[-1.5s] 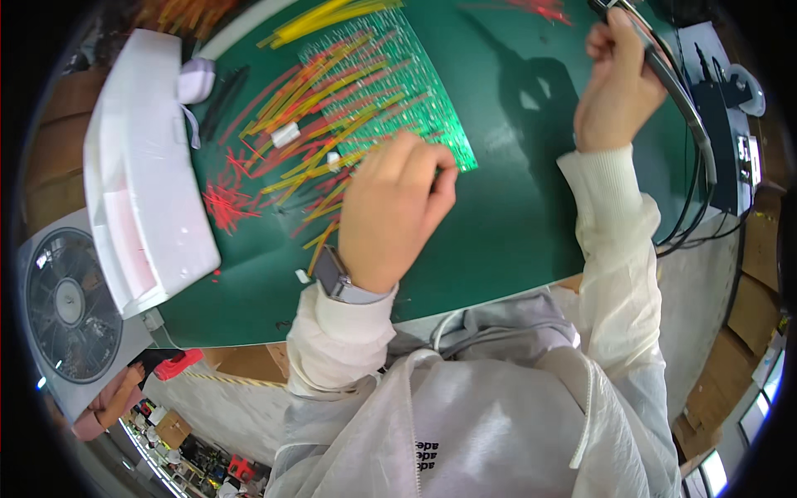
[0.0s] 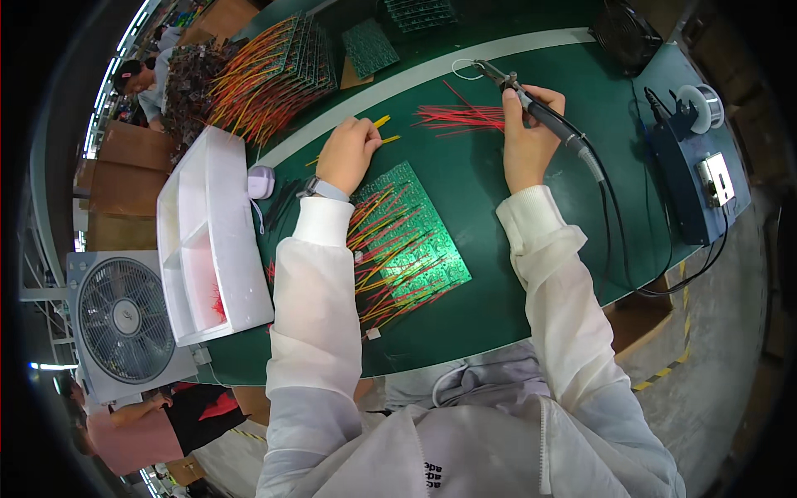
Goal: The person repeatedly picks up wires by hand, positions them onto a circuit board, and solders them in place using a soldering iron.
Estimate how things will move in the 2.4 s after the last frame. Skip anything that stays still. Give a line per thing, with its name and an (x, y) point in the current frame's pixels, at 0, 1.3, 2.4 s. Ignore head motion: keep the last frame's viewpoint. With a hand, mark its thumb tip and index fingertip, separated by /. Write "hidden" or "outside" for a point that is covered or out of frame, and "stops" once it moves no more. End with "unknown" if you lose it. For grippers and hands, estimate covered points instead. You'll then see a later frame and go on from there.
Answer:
soldering iron with solder feed tube: (545, 115) (521, 167) (510, 167)
left hand: (376, 141)/(371, 137) (407, 183)/(403, 181) unknown
right hand: (505, 91)/(524, 91) (490, 161)/(505, 158) (475, 167)/(497, 161)

